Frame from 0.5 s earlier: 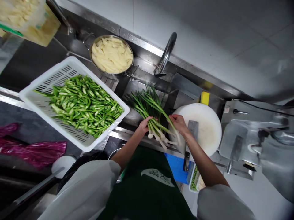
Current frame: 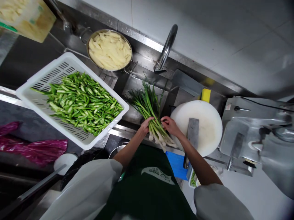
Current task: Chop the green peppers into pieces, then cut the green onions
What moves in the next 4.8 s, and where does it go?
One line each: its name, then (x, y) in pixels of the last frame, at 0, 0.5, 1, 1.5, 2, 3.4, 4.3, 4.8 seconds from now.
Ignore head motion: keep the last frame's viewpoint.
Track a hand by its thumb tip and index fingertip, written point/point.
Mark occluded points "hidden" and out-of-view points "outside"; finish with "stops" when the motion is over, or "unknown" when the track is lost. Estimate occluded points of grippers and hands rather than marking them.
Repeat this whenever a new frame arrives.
bunch of long thick green onions: hidden hidden (169, 118) (162, 117) (164, 109) hidden hidden (208, 141)
left hand: (155, 118)/(157, 117) (156, 120)/(155, 120) (153, 121)/(149, 118) (165, 114)/(163, 117) (168, 106)/(164, 111) (147, 109)/(144, 111) stops
right hand: (162, 121)/(161, 121) (157, 117)/(159, 120) (165, 121)/(170, 120) (165, 125)/(165, 126) (171, 128)/(172, 129) (169, 119)/(170, 121) (172, 127)/(171, 133) (203, 139)/(198, 141)

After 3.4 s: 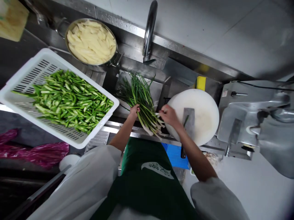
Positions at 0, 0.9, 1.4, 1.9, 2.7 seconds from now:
bunch of long thick green onions: hidden hidden (199, 128) (179, 116) (156, 103)
left hand: (140, 103)/(137, 105) (142, 105)/(141, 106) (141, 104)/(139, 105) (138, 110)/(136, 112) (142, 106)/(144, 107)
right hand: (161, 111)/(163, 113) (165, 119)/(165, 124) (194, 126)/(189, 129) (149, 109)/(149, 110) (157, 92)/(157, 96)

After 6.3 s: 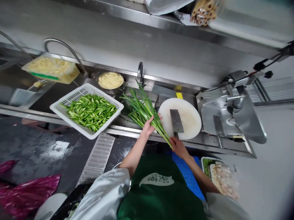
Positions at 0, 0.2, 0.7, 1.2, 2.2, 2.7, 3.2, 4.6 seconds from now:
bunch of long thick green onions: (152, 116) (155, 115) (158, 96) (129, 116) (108, 155) (137, 129) (173, 114) (169, 115)
cleaver with black handle: (176, 122) (176, 122) (175, 122) (196, 130) (157, 104) (183, 123) hidden (200, 127)
left hand: (155, 116)/(158, 115) (161, 117)/(161, 116) (161, 112)/(157, 113) (137, 135)/(133, 136) (115, 184)/(107, 169) (131, 150)/(129, 132) (171, 120)/(171, 111) (178, 117)/(181, 111)
right hand: (169, 139)/(168, 142) (176, 138)/(176, 143) (175, 141)/(177, 136) (203, 145)/(199, 145) (169, 114)/(170, 112) (194, 136)/(194, 132) unknown

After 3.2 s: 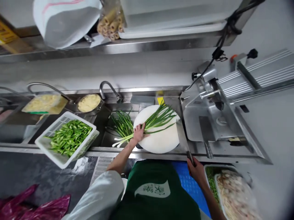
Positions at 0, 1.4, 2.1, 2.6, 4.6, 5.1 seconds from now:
bunch of long thick green onions: (148, 125) (143, 127) (143, 129) (137, 127) (142, 119) (142, 119)
cleaver with black handle: hidden (182, 131) (170, 119) (170, 114) hidden (65, 212)
left hand: (146, 132)/(145, 123) (153, 128)/(156, 120) (156, 126)/(159, 121) (151, 120)/(152, 115) outside (83, 198)/(77, 189)

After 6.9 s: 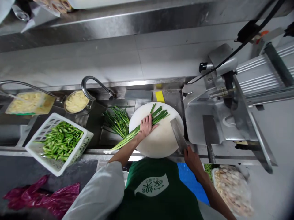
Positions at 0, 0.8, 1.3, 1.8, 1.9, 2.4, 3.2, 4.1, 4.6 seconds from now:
bunch of long thick green onions: (139, 130) (138, 133) (138, 133) (138, 133) (137, 133) (137, 133) (136, 134) stops
cleaver with black handle: (179, 136) (175, 127) (174, 121) (166, 120) (165, 119) (160, 121) (156, 124) (155, 120) (150, 123)
left hand: (156, 124)/(151, 114) (153, 127)/(155, 121) (157, 126)/(157, 123) (157, 125)/(157, 123) (156, 125)/(157, 122) (156, 125)/(157, 124) (153, 126)/(156, 126) (146, 131)/(147, 129) (147, 131)/(148, 129)
right hand: (186, 150)/(186, 148) (182, 142)/(182, 141) (181, 136)/(181, 135) (174, 134)/(175, 133) (172, 132)/(172, 130) (169, 134)/(170, 134) (164, 138)/(165, 137) (161, 136)/(162, 134) (158, 133)/(159, 133)

